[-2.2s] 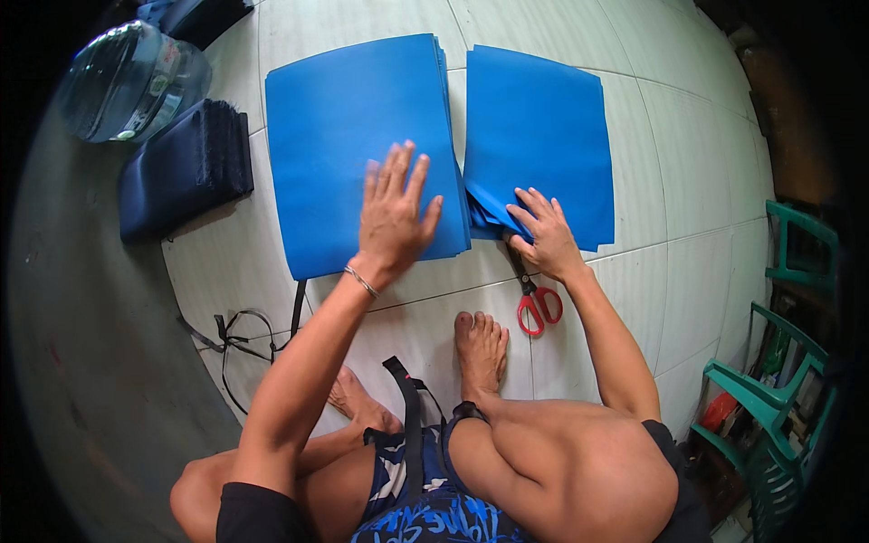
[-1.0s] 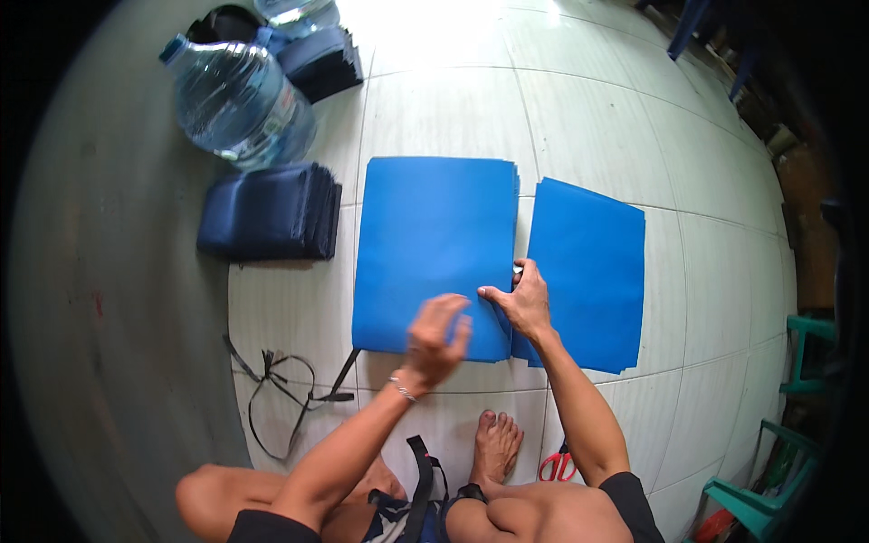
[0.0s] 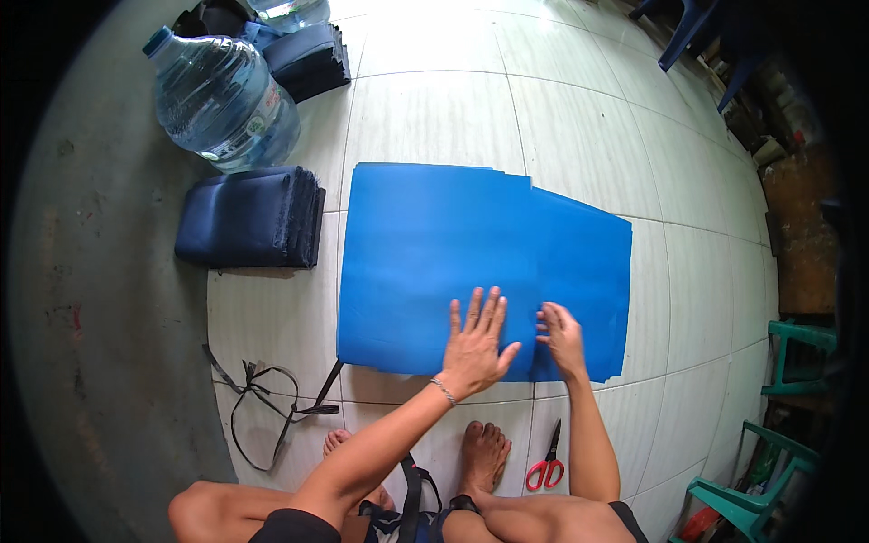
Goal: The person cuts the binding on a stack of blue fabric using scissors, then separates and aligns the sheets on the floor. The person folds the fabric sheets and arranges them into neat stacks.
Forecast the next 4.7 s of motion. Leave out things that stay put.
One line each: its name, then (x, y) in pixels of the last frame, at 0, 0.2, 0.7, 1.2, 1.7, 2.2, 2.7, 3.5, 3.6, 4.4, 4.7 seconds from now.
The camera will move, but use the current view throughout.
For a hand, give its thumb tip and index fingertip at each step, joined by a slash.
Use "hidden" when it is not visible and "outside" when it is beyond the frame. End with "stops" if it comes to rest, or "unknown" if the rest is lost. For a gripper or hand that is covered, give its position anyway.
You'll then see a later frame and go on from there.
blue fabric sheet: (455, 274) (501, 266) (568, 299) (583, 298) (583, 298) hidden hidden hidden hidden hidden hidden
blue fabric sheet: hidden (420, 262) (420, 262) (420, 262) (475, 274) (567, 292) hidden hidden hidden hidden hidden
blue fabric sheet: hidden hidden hidden hidden (372, 263) (372, 263) (566, 284) (620, 288) hidden hidden hidden
blue fabric sheet: hidden hidden hidden hidden hidden hidden (424, 264) (537, 277) (564, 281) (586, 288) (586, 288)
blue fabric sheet with pale back: hidden hidden hidden hidden hidden hidden hidden (415, 267) (415, 267) (458, 273) (619, 273)
right hand: (544, 313)/(541, 313) (567, 305)/(567, 316) (609, 325)/(620, 347) (562, 332)/(590, 304) (534, 298)/(538, 301) (614, 311)/(638, 309) (611, 307)/(616, 320) (588, 300)/(597, 320) (608, 304)/(612, 322) (530, 304)/(536, 308) (685, 278)/(689, 272)

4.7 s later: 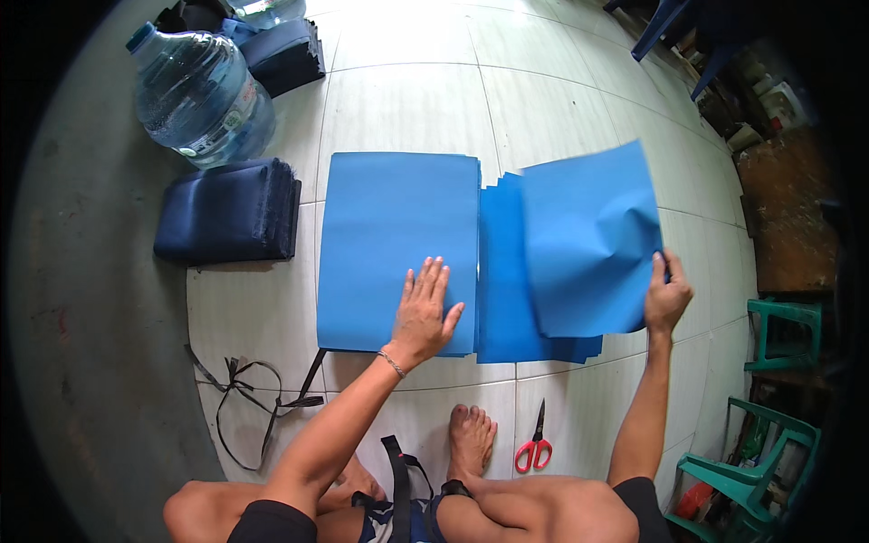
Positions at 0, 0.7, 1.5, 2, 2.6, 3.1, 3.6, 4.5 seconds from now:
blue fabric sheet with pale back: (592, 242) (521, 265) (521, 265) hidden hidden hidden hidden hidden
blue fabric sheet with pale back: (401, 250) (401, 250) (595, 247) (545, 281) (541, 272) (541, 272) (541, 272) hidden
blue fabric sheet with pale back: hidden hidden (400, 248) (400, 248) (400, 248) (400, 248) (400, 248) (550, 273)
left hand: (459, 305)/(445, 267) (451, 310)/(434, 264) (446, 298)/(431, 259) (429, 298)/(419, 260) (429, 297)/(408, 257) (334, 279)/(304, 268) (331, 278)/(304, 258) (399, 293)/(378, 257)
right hand: (660, 254)/(663, 249) (526, 313)/(545, 283) (658, 264)/(661, 247) (502, 317)/(521, 289) (518, 292)/(538, 260) (450, 287)/(478, 256) (411, 296)/(451, 257) (495, 313)/(512, 285)

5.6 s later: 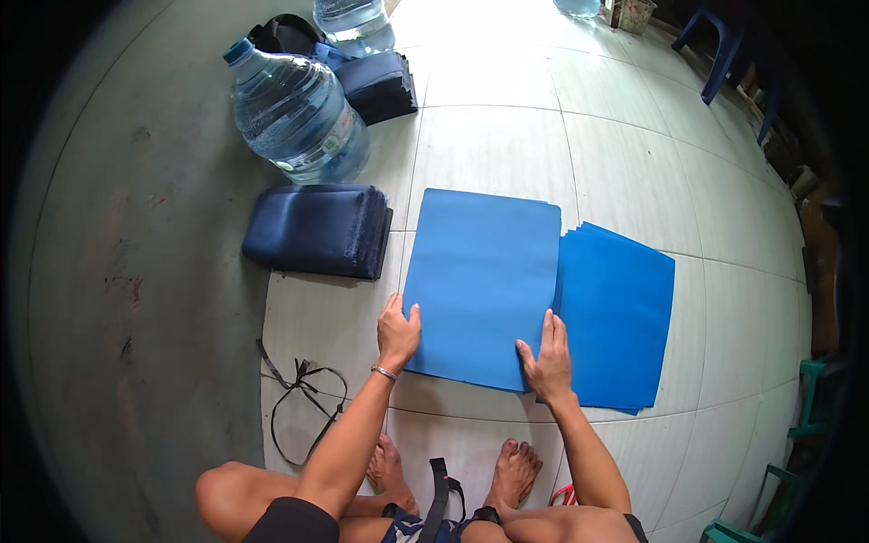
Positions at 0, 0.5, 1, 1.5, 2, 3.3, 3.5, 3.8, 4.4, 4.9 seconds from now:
bunch of blue fabric sheets with pale backs: (481, 288) (492, 287) (505, 286) (506, 291) (505, 297) (510, 281) stops
left hand: (413, 305)/(397, 294) (421, 306)/(408, 287) (456, 319)/(437, 291) (460, 317)/(433, 285) (456, 311)/(432, 280) unknown
right hand: (528, 338)/(549, 313) (551, 334)/(559, 331) (567, 336)/(568, 331) (573, 341)/(573, 334) (560, 346)/(560, 343) (568, 317)/(567, 313) (576, 322)/(574, 317) (560, 318)/(560, 312) (563, 319)/(562, 313) (569, 318)/(568, 313)

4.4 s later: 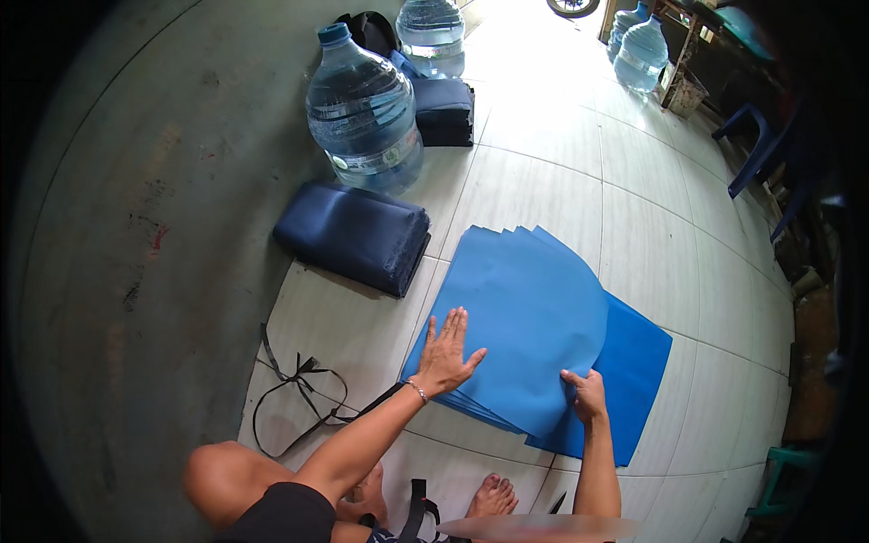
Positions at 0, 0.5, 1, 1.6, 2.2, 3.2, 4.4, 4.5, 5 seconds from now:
right hand: (564, 373)/(564, 366) (569, 373)/(569, 368) (570, 375)/(571, 366) (568, 372)/(570, 362) (567, 372)/(568, 361) (578, 377)/(581, 366) (581, 379)/(585, 368) (579, 378)/(583, 367) (574, 379)/(577, 369)

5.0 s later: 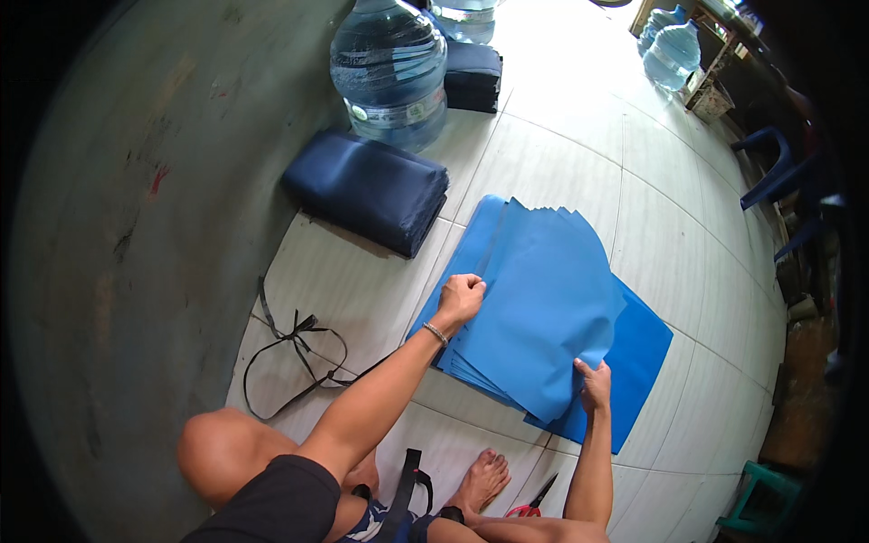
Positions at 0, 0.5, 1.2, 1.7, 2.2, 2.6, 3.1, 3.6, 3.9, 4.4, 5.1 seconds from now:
bunch of blue fabric sheets with pale backs: (539, 310) (551, 310) (560, 310) (559, 311) (543, 309) (549, 304) (576, 305) (643, 358) (699, 413) (649, 452) (635, 355)
left hand: (482, 285)/(476, 286) (494, 290)/(482, 293) (511, 295)/(499, 292) (509, 311)/(499, 293) (487, 289)/(487, 301) (499, 303)/(488, 300) (523, 315)/(519, 310) (645, 385)/(636, 354) (614, 367)/(601, 359) (615, 435)/(620, 413) (585, 390)/(573, 375)
right hand: (575, 361)/(579, 351) (575, 362)/(579, 353) (596, 369)/(599, 355) (591, 367)/(594, 354) (582, 364)/(584, 352) (569, 344)/(578, 331) (563, 308)/(586, 305) (668, 338)/(673, 329) (757, 386)/(761, 368) (681, 464)/(677, 448) (638, 408)/(641, 397)

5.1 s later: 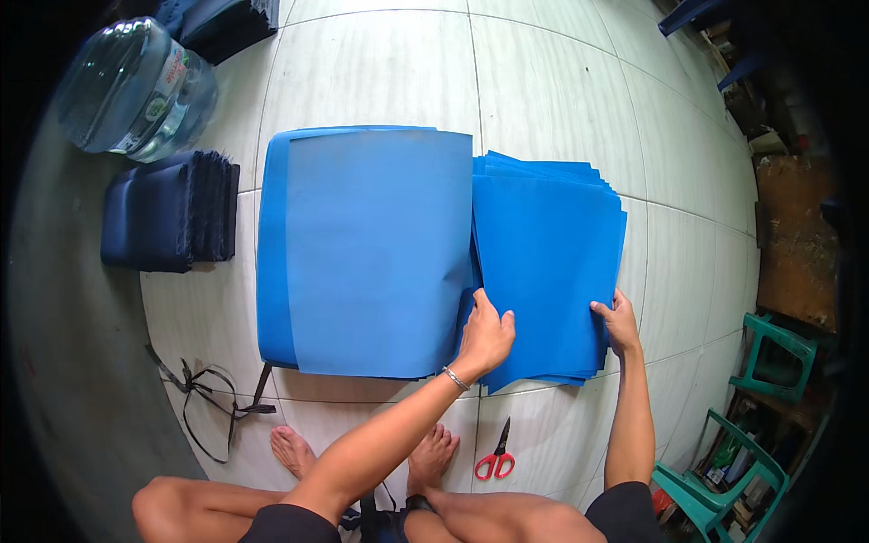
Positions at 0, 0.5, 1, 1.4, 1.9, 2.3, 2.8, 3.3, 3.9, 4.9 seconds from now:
bunch of blue fabric sheets with pale backs: (546, 277) (505, 332) stops
blue fabric sheet with pale back: (377, 252) (377, 252) (450, 266) (654, 297) (523, 301) (509, 323) stops
bunch of glossy blue fabric sheets: (274, 251) (274, 251) (274, 251) (274, 251) (274, 251) (357, 247) (375, 245) (377, 241) (377, 248) (378, 252)
left hand: (507, 312)/(488, 295) (419, 296)/(412, 264) (340, 262)/(343, 248) (412, 310)/(418, 302) (459, 351)/(454, 324) (438, 320)/(397, 272) (380, 296)/(336, 253) unknown
right hand: (593, 304)/(595, 286) (576, 299)/(588, 285) (548, 276)/(554, 272) (611, 276)/(615, 252) (494, 319)/(518, 281) (441, 291)/(460, 280) (466, 271)/(470, 258) (480, 244)/(481, 245) (467, 261)/(472, 252) (474, 266)/(474, 259)

